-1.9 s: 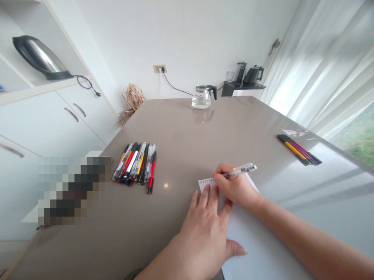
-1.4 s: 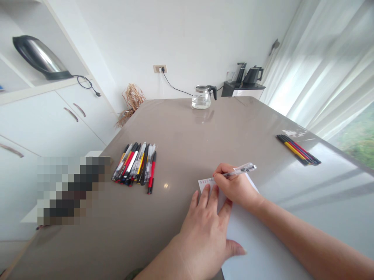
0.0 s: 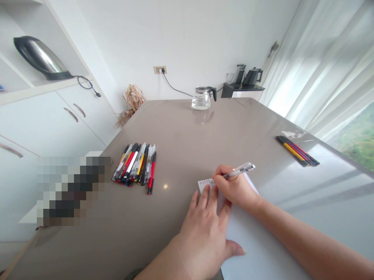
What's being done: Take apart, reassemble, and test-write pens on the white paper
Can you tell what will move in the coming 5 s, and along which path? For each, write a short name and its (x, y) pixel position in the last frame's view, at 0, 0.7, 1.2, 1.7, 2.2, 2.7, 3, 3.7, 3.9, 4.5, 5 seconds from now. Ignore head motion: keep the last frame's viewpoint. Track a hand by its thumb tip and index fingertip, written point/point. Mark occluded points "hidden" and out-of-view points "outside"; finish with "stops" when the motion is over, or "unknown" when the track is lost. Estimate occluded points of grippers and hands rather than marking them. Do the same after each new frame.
clear pen: (234, 173) (237, 171) (234, 172) (234, 172) (250, 159) (290, 153) (282, 152) (318, 155) (323, 154) (329, 152) (318, 134)
right hand: (219, 178)/(218, 184) (220, 176)/(217, 182) (219, 177)/(217, 183) (219, 176)/(219, 183) (231, 162)/(229, 165) (262, 145)/(264, 146) (271, 145)/(261, 146) (354, 130)/(307, 154) (349, 128)/(314, 154) (340, 125)/(307, 150) (299, 132)/(297, 133)

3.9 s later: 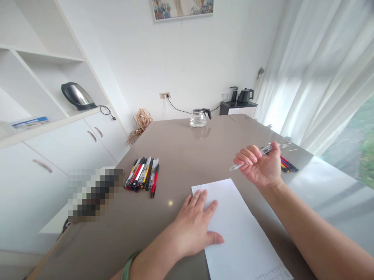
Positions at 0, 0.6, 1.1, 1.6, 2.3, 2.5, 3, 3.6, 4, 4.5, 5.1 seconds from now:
clear pen: (252, 158) (251, 157) (263, 146) (276, 151) (270, 155) (270, 155) (270, 155) stops
right hand: (274, 142)/(262, 159) (270, 140)/(257, 157) (261, 145)/(262, 145) (277, 152)/(280, 151) (276, 161)/(277, 162) (278, 160)/(278, 161) unknown

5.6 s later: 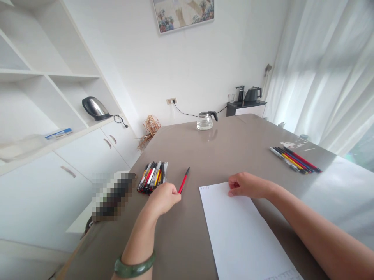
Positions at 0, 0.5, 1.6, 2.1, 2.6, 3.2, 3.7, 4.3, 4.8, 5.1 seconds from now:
red pen barrel: (182, 185) (217, 186) (218, 172) stops
black pen grip tip: (188, 171) (223, 165) (199, 177) stops
left hand: (179, 197)/(175, 202) (213, 203)/(210, 208) (193, 180)/(194, 186) (196, 183)/(195, 192) (195, 181)/(193, 194) (198, 183)/(196, 177) (194, 180)/(194, 185) (195, 181)/(193, 181) (195, 181)/(194, 179) (193, 180)/(194, 183)
right hand: (232, 194)/(236, 193) (216, 185)/(215, 191) (232, 169)/(228, 173) stops

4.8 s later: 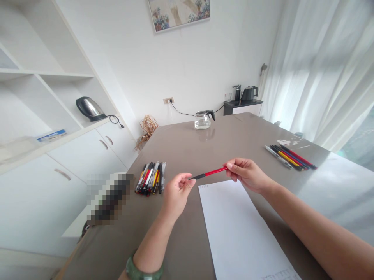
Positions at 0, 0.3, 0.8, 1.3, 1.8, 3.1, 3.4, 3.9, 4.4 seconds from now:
red pen barrel: (217, 171) (216, 172) (215, 171) (214, 170) (212, 169) (211, 171) (207, 177) (204, 181) (199, 195)
black pen grip tip: (198, 177) (198, 177) (197, 177) (197, 172) (192, 169) (190, 167) (185, 168) (183, 166) (191, 159)
left hand: (193, 180)/(192, 179) (191, 179)/(192, 182) (191, 179)/(192, 182) (190, 178)/(191, 181) (189, 177)/(192, 177) (188, 173)/(191, 171) (182, 171)/(187, 172) (188, 171)/(192, 170) (197, 175)/(201, 175)
right hand: (229, 165)/(226, 169) (229, 165)/(226, 169) (228, 165)/(225, 169) (228, 164)/(225, 170) (225, 162)/(223, 169) (222, 170)/(218, 174) (217, 180)/(215, 185) (213, 187)/(209, 189) (207, 188)/(207, 194)

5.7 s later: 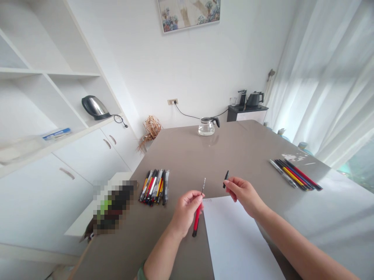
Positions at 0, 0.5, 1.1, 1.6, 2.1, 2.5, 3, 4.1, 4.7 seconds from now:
red pen barrel: (197, 218) (189, 214) (188, 214) (191, 218) (192, 220) (192, 218) stops
black pen grip tip: (226, 179) (200, 181) stops
small metal spring: (204, 185) (192, 181) (191, 181) (200, 185) (209, 175) (209, 179) (209, 183) stops
thin ink refill: (203, 191) (191, 186) (191, 186) (198, 190) (203, 189) (200, 186) (200, 187) (201, 189) (225, 175)
left hand: (202, 197)/(205, 198) (191, 191)/(194, 192) (191, 191)/(193, 192) (197, 195)/(200, 198) (200, 197)/(203, 200) stops
right hand: (227, 183)/(228, 191) (203, 186)/(205, 189) (199, 184)/(206, 190) (204, 184)/(203, 187) (210, 177)/(211, 184) (214, 183)/(215, 189) (213, 182)/(215, 188) (204, 189)/(205, 194) (226, 168)/(225, 174)

